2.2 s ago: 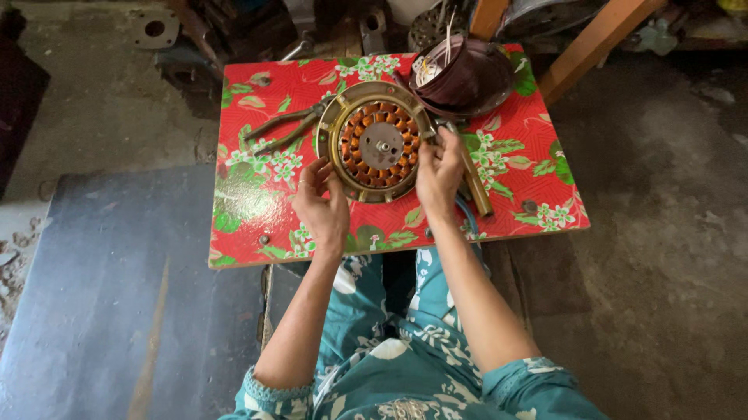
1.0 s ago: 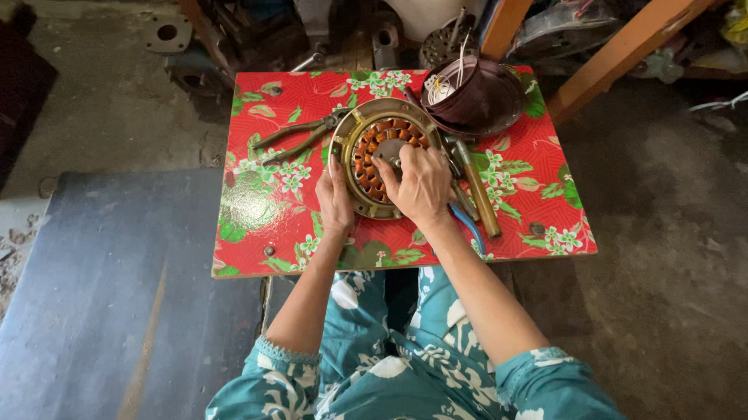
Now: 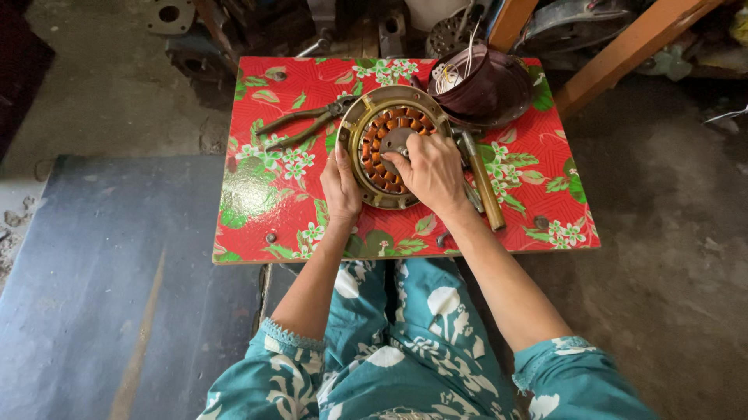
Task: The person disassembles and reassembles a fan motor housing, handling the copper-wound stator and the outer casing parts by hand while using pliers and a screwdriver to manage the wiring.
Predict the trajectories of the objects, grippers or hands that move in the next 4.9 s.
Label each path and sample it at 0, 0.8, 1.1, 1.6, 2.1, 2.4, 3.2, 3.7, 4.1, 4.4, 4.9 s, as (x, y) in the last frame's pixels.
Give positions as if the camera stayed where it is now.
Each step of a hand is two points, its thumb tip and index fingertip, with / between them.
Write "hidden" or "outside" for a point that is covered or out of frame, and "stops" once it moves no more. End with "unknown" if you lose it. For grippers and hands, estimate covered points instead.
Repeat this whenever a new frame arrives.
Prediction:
left hand: (339, 149)/(352, 150) (339, 149)/(351, 156) (338, 148)/(349, 153) (339, 148)/(350, 155) (340, 147)/(349, 155) (339, 147)/(351, 150) (340, 146)/(351, 148) (341, 140)/(362, 151) (336, 140)/(363, 139) (342, 137)/(367, 136) (338, 145)/(370, 139)
right hand: (386, 153)/(411, 149) (398, 154)/(407, 145) (390, 159)/(408, 139) (386, 146)/(412, 144) (395, 140)/(411, 150) (381, 156)/(411, 146) (395, 154)/(416, 128) (457, 129)/(448, 151) (452, 126)/(442, 139) (361, 172)/(410, 101) (367, 187)/(388, 106)

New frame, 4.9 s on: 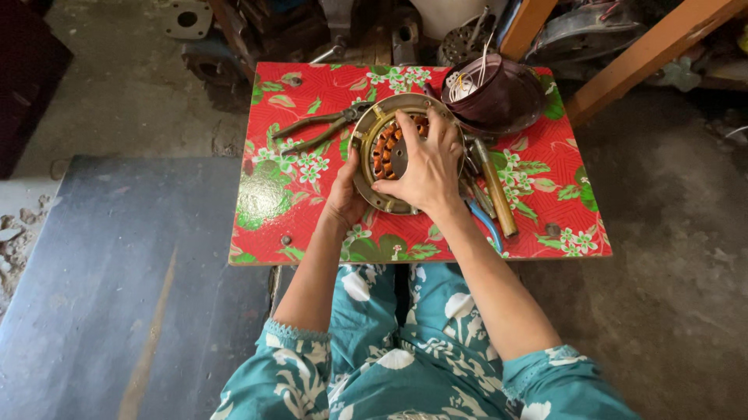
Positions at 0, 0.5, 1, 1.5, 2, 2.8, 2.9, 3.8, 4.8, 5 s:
round fan motor housing with copper-wound stator: (406, 153) (408, 155) (409, 154) (423, 133) (437, 154) (436, 154) (434, 153) (425, 160) (435, 158) (439, 156)
left hand: (351, 150)/(381, 144) (349, 148)/(380, 146) (352, 146)/(375, 143) (420, 142)/(404, 117) (453, 94)/(446, 70) (457, 98)/(468, 86) (453, 99)/(468, 88) (452, 96)/(461, 81) (453, 100)/(459, 86) (457, 95)/(463, 78)
right hand: (378, 191)/(401, 112) (393, 198)/(389, 122) (391, 194)/(393, 119) (419, 180)/(447, 109) (425, 187)/(455, 107) (417, 182)/(468, 114) (410, 188)/(469, 116) (461, 122)/(456, 111) (432, 165)/(467, 120) (453, 136)/(464, 113)

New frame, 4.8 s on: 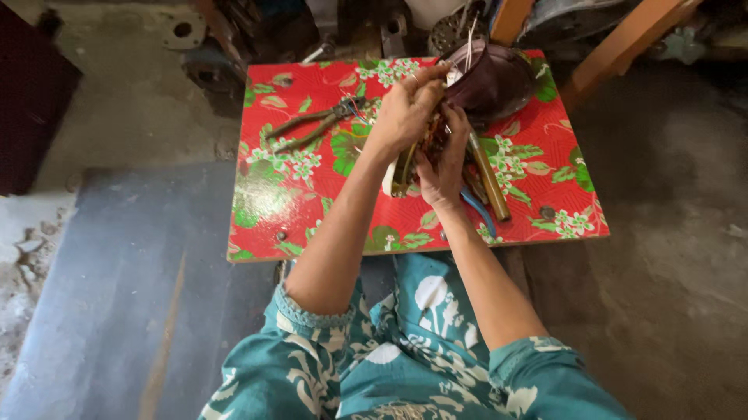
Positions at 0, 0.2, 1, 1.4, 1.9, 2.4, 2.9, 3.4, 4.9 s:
round fan motor housing with copper-wound stator: (421, 145) (425, 143) (422, 128) (434, 130) (440, 138) (429, 139) (429, 137) (431, 139) (421, 134)
left hand: (434, 86)/(441, 71) (437, 80)/(443, 63) (443, 74)/(429, 58) (479, 71)/(460, 53) (455, 69)/(457, 52) (474, 104)/(445, 80) (457, 101)/(440, 70) (465, 94)/(446, 74) (445, 86)/(437, 99)
right hand: (416, 151)/(450, 104) (436, 122)/(449, 99) (433, 129)/(434, 111) (461, 111)/(452, 92) (471, 98)/(439, 94) (465, 102)/(421, 108) (461, 100)/(421, 109) (459, 94)/(423, 98) (385, 164)/(442, 117)

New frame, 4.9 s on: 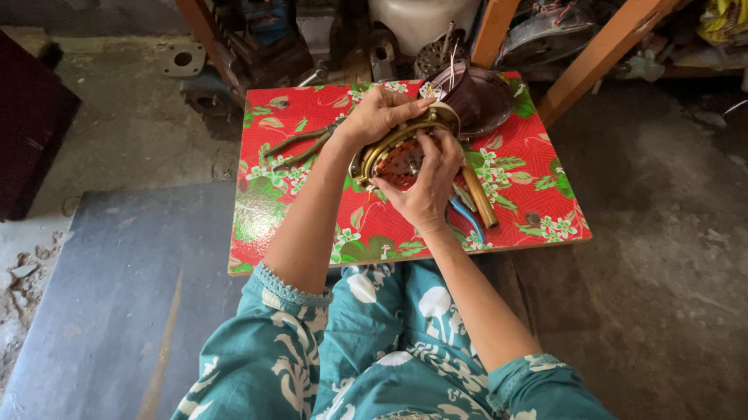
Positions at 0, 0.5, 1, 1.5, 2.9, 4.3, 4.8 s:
left hand: (425, 107)/(419, 120) (415, 106)/(414, 119) (403, 100)/(411, 102) (404, 99)/(408, 110) (399, 90)/(408, 93) (409, 97)/(416, 101) (407, 94)/(414, 98)
right hand: (372, 177)/(422, 132) (365, 171)/(441, 130) (367, 183)/(412, 132) (423, 149)/(440, 145) (406, 166)/(420, 155) (365, 175)/(437, 128) (364, 177)/(428, 116)

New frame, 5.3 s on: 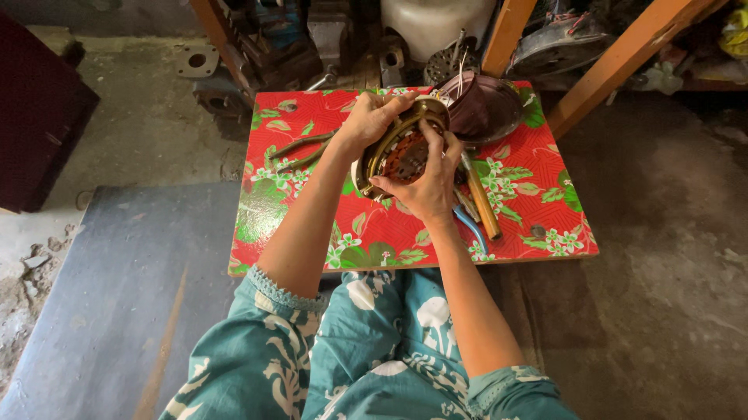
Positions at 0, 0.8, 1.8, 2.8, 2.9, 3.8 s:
round fan motor housing with copper-wound stator: (401, 148) (405, 149) (401, 148) (387, 146) stops
left hand: (411, 97)/(415, 114) (420, 103)/(418, 117) (398, 102)/(400, 116) (369, 93)/(380, 91) stops
right hand: (372, 180)/(426, 120) (376, 178)/(436, 130) (429, 159)/(463, 135) (434, 152)/(438, 145) (432, 153)/(434, 150) (430, 152)/(433, 143)

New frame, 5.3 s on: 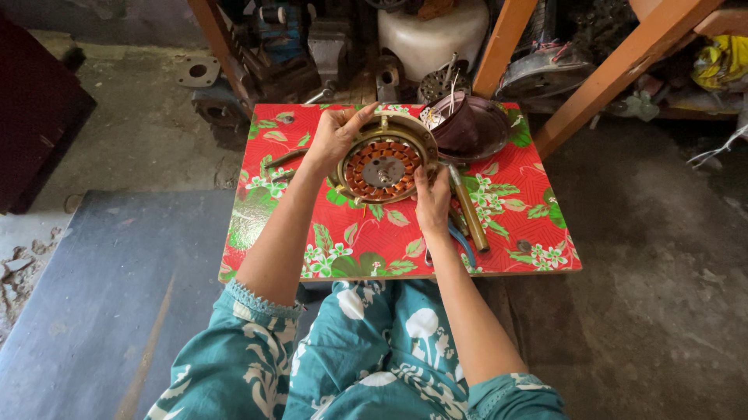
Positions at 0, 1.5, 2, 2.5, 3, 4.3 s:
round fan motor housing with copper-wound stator: (382, 157) (387, 158) (382, 159) (379, 157) (390, 160) (395, 144)
left hand: (369, 109)/(380, 115) (384, 145)/(382, 128) (379, 145)/(381, 134) (333, 115)/(369, 128) (333, 124)/(364, 147) (402, 159)/(390, 131)
right hand: (421, 170)/(423, 168) (422, 168)/(432, 159) (383, 150)/(408, 120) (375, 159)/(402, 119) (387, 157)/(416, 124) (406, 129)/(413, 142)

